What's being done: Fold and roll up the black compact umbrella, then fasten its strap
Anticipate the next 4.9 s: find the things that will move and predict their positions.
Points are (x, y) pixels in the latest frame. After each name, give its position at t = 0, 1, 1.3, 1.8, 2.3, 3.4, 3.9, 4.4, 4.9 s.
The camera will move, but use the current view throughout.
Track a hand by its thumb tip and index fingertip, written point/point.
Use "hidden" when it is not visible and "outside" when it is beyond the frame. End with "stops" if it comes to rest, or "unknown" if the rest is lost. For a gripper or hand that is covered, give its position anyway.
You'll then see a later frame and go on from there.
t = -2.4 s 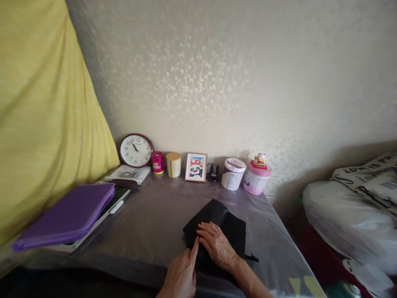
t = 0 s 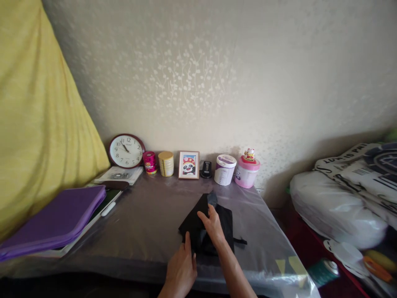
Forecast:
right hand: (199, 211)/(200, 203) (190, 225)/(184, 225) (192, 227)/(188, 224) (199, 204)/(196, 205) (192, 208)/(192, 210) (233, 226)/(234, 222) (223, 231)/(228, 221) (197, 214)/(202, 203) (189, 217)/(194, 205)

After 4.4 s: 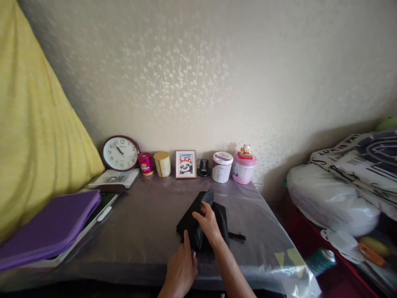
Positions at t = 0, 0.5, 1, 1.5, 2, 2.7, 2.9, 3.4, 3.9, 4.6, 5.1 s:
right hand: (195, 213)/(200, 202) (187, 216)/(192, 204) (182, 228)/(178, 221) (195, 210)/(191, 207) (201, 193)/(201, 188) (221, 214)/(220, 210) (232, 221)/(231, 218) (228, 219)/(228, 216) (225, 214)/(225, 212) (201, 196)/(203, 192) (192, 201)/(195, 194)

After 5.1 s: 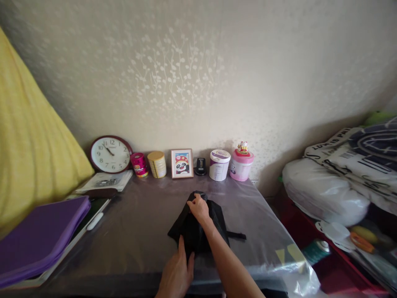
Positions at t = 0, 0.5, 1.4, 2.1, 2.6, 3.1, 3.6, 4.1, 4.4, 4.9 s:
left hand: (190, 253)/(182, 237) (191, 254)/(189, 229) (188, 251)/(183, 229) (188, 250)/(181, 230) (187, 247)/(179, 231) (186, 246)/(179, 231) (187, 247)/(179, 231) (188, 248)/(180, 234) (187, 249)/(175, 229) (188, 253)/(186, 231)
right hand: (190, 202)/(193, 195) (186, 208)/(183, 204) (192, 198)/(189, 198) (225, 211)/(225, 208) (223, 216)/(220, 214) (215, 215)/(214, 211) (195, 204)/(197, 196) (184, 209)/(187, 200) (183, 209)/(186, 202) (181, 214)/(178, 210)

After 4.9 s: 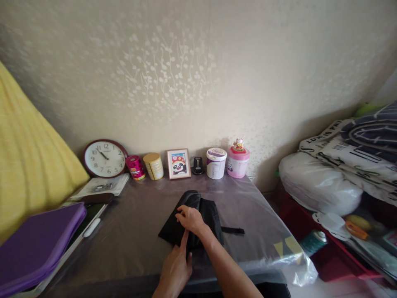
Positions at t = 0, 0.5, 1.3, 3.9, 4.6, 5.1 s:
black compact umbrella: (190, 220) (191, 219) (189, 221) (204, 226) stops
left hand: (188, 253)/(185, 231) (187, 253)/(181, 228) (187, 250)/(179, 227) (190, 249)/(179, 227) (193, 253)/(186, 228) (196, 263)/(195, 229)
right hand: (179, 215)/(177, 211) (183, 220)/(179, 221) (190, 191)/(188, 188) (223, 244)/(220, 227) (229, 220)/(225, 217) (223, 222)/(224, 215)

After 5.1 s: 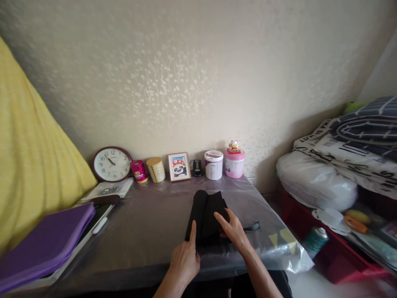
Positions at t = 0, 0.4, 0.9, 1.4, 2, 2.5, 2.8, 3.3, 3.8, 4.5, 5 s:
left hand: (194, 253)/(193, 222) (194, 256)/(193, 225) (197, 254)/(194, 230) (201, 254)/(195, 234) (199, 252)/(195, 229) (199, 251)/(190, 228) stops
right hand: (218, 213)/(220, 209) (209, 209)/(208, 204) (190, 218)/(190, 210) (183, 223)/(184, 222) (196, 219)/(190, 219) (194, 204)/(191, 207) (198, 195)/(195, 195) (227, 203)/(226, 200) (226, 213)/(226, 211) (206, 214)/(205, 207) (190, 218)/(190, 208)

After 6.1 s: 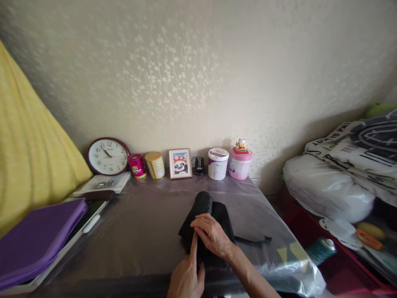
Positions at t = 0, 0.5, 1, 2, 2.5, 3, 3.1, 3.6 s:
right hand: (197, 228)/(190, 227) (196, 203)/(193, 206) (224, 200)/(222, 197) (222, 220)/(219, 217) (196, 212)/(198, 203) (191, 222)/(191, 213) (190, 223)/(189, 216) (194, 230)/(187, 230)

